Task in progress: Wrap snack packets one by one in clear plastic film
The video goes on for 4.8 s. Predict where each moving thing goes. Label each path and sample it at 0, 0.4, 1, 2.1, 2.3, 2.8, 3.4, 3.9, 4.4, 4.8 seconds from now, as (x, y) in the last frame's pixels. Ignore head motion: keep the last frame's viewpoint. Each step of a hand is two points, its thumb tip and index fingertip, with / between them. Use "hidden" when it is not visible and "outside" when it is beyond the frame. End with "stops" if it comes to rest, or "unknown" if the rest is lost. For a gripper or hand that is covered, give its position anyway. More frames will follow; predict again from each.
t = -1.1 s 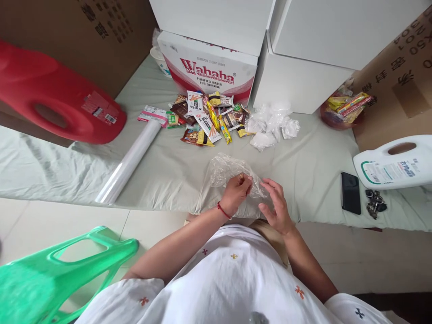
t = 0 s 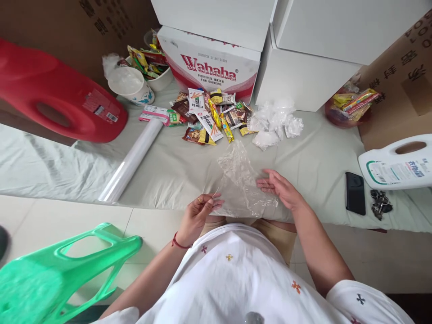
clear plastic film sheet: (243, 180) (240, 190) (245, 188) (251, 178) (254, 178) (251, 180) (240, 182) stops
yellow snack stick packet: (227, 131) (227, 131) (227, 131) (227, 131) (227, 131) (227, 131) (227, 131) (227, 131) (232, 116) (224, 115)
left hand: (214, 200)/(215, 204) (197, 213)/(201, 214) (227, 169)/(227, 180) (218, 170)/(229, 166) (225, 164)/(227, 167) (220, 162)/(227, 163) (215, 151)/(215, 155) (219, 165)/(213, 151) (220, 166)/(215, 151) (227, 173)/(214, 152)
right hand: (268, 175)/(262, 172) (252, 158)/(256, 162) (259, 162)/(262, 166) (280, 165)/(281, 162) (253, 184)/(246, 176) (219, 210)/(211, 198) (205, 206)/(198, 195) (220, 161)/(217, 159) (232, 127)/(234, 128) (222, 122)/(226, 123)

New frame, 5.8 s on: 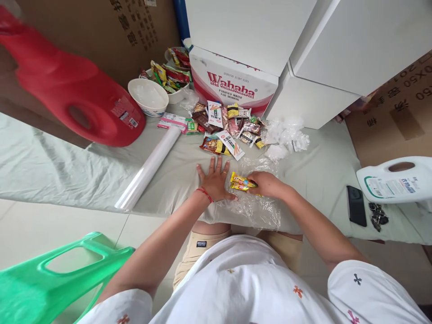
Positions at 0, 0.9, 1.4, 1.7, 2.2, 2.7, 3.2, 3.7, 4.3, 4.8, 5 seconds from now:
yellow snack stick packet: (240, 185) (247, 189) (247, 189) (247, 189) (247, 189) (238, 186) (239, 186) (239, 186) (243, 189) (245, 195) (245, 195)
left hand: (236, 196)/(228, 162) (238, 195)/(228, 163) (236, 190)/(228, 162) (236, 184)/(227, 163) (235, 194)/(227, 164) (228, 202)/(229, 193) (218, 210)/(218, 214) (229, 196)/(233, 194) (231, 209)/(226, 178) stops
right hand: (250, 191)/(250, 185) (239, 215)/(239, 212) (245, 207)/(244, 208) (234, 204)/(236, 202) (227, 222)/(227, 223) (246, 191)/(243, 180) (246, 190)/(243, 180) (245, 191)/(244, 179) (250, 192)/(247, 179) (241, 162)/(240, 161) (231, 124)/(232, 125)

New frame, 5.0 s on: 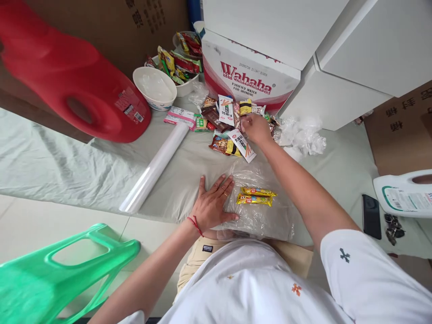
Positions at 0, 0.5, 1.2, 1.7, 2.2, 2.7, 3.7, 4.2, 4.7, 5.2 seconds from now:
clear plastic film sheet: (258, 202) (258, 202) (258, 202) (258, 202) (257, 196) (254, 187) (257, 188) (253, 191) (257, 191) (263, 194)
yellow snack stick packet: (254, 200) (254, 200) (254, 200) (254, 200) (254, 200) (254, 200) (258, 200) (244, 195) (246, 193) (264, 203)
reddish-brown snack packet: (246, 123) (251, 126) (257, 186) (257, 184) (257, 184) (257, 184) (257, 186) (257, 187) (261, 186) (267, 189)
left hand: (239, 216)/(236, 182) (239, 215)/(235, 182) (234, 213)/(232, 183) (241, 204)/(253, 197) (230, 220)/(234, 217) (222, 182)/(218, 175) (253, 196)/(257, 194) (221, 173)/(221, 171) (238, 183)/(235, 183) (260, 197)/(263, 187)
right hand: (243, 123)/(244, 124) (253, 135)/(253, 133) (271, 211)/(266, 202) (274, 235)/(266, 235) (280, 207)/(271, 205) (273, 179)/(270, 182) (260, 192)/(259, 193) (251, 209)/(243, 212) (258, 210)/(249, 199) (275, 208)/(267, 208)

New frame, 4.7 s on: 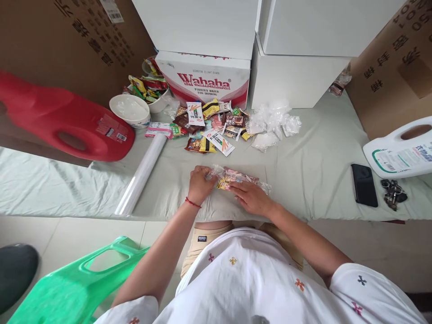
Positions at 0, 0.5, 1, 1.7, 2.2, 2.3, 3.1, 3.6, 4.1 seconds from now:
clear plastic film sheet: (238, 181) (242, 182) (247, 188) (242, 194) (236, 191) (238, 191) (238, 187) (240, 192) (252, 196)
yellow snack stick packet: (226, 184) (242, 190) (245, 189) (239, 194) (235, 196) (238, 199) (237, 195) (236, 197) (248, 200)
reddish-brown snack packet: (240, 176) (244, 177) (249, 181) hidden hidden hidden hidden (245, 190) (258, 196)
left hand: (216, 176)/(214, 177) (237, 184)/(240, 175) (247, 192)/(244, 174) (241, 196)/(243, 180) (233, 192)/(239, 174) (235, 190)/(235, 171) (231, 182)/(232, 179) (234, 178)/(232, 176) (248, 180)/(247, 181)
right hand: (236, 197)/(225, 188) (247, 192)/(241, 193) (260, 195)/(260, 195) (253, 208)/(246, 206) (238, 186)/(238, 186) (238, 186)/(239, 182) (238, 176)/(238, 172) (250, 178)/(240, 183) (261, 187)/(258, 194)

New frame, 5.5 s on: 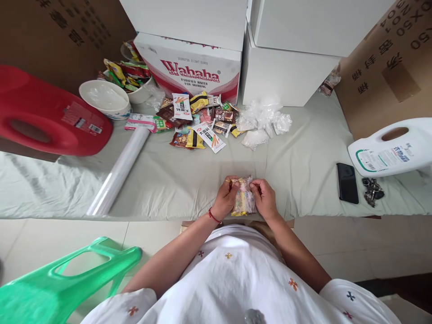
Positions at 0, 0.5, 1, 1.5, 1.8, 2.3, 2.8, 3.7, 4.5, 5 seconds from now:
clear plastic film sheet: (243, 196) (246, 202) (244, 201) (244, 199) (246, 193) (306, 177) (323, 93) stops
yellow snack stick packet: (239, 201) (243, 208) (240, 209) (242, 207) (242, 200) (303, 179) hidden hidden hidden hidden
clear plastic film piece: hidden hidden hidden hidden hidden hidden (268, 110) (257, 113) (239, 177) (225, 179)
left hand: (239, 182)/(238, 180) (245, 185)/(245, 184) (244, 180)/(242, 187) (241, 177)/(239, 187) (241, 173)/(239, 185) (207, 176)/(209, 181) unknown
right hand: (252, 184)/(251, 185) (252, 184)/(255, 175) (251, 181)/(245, 181) (250, 185)/(248, 193) (252, 195)/(249, 196) (310, 172)/(313, 176) (321, 120)/(321, 118) (249, 99)/(252, 103) (239, 170)/(242, 171) (236, 192)/(237, 192)

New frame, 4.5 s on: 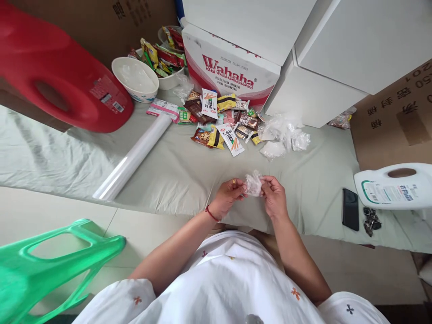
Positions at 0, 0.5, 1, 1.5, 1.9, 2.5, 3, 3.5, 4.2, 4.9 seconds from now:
clear plastic film piece: (253, 184) (240, 184) (249, 193) (249, 192) (245, 186) (243, 186) (241, 197) (241, 196) (239, 192) (239, 190)
white square snack container: (168, 76) (168, 76) (168, 76) (168, 76) (168, 76) (168, 76) (166, 62) (166, 77) (165, 87) (228, 99)
left hand: (248, 184)/(244, 187) (227, 171)/(222, 174) (236, 178)/(235, 182) (242, 190)/(247, 188) (231, 178)/(227, 186) (206, 165)/(204, 168) (177, 83)/(176, 78) (176, 90)/(180, 94) (182, 99)/(186, 100) (207, 89)/(196, 88)
right hand: (260, 180)/(261, 180) (255, 202)/(254, 201) (258, 182)/(258, 184) (259, 179)/(259, 182) (265, 180)/(265, 183) (277, 180)/(277, 183) (274, 186)/(273, 186) (275, 185)/(274, 186) stops

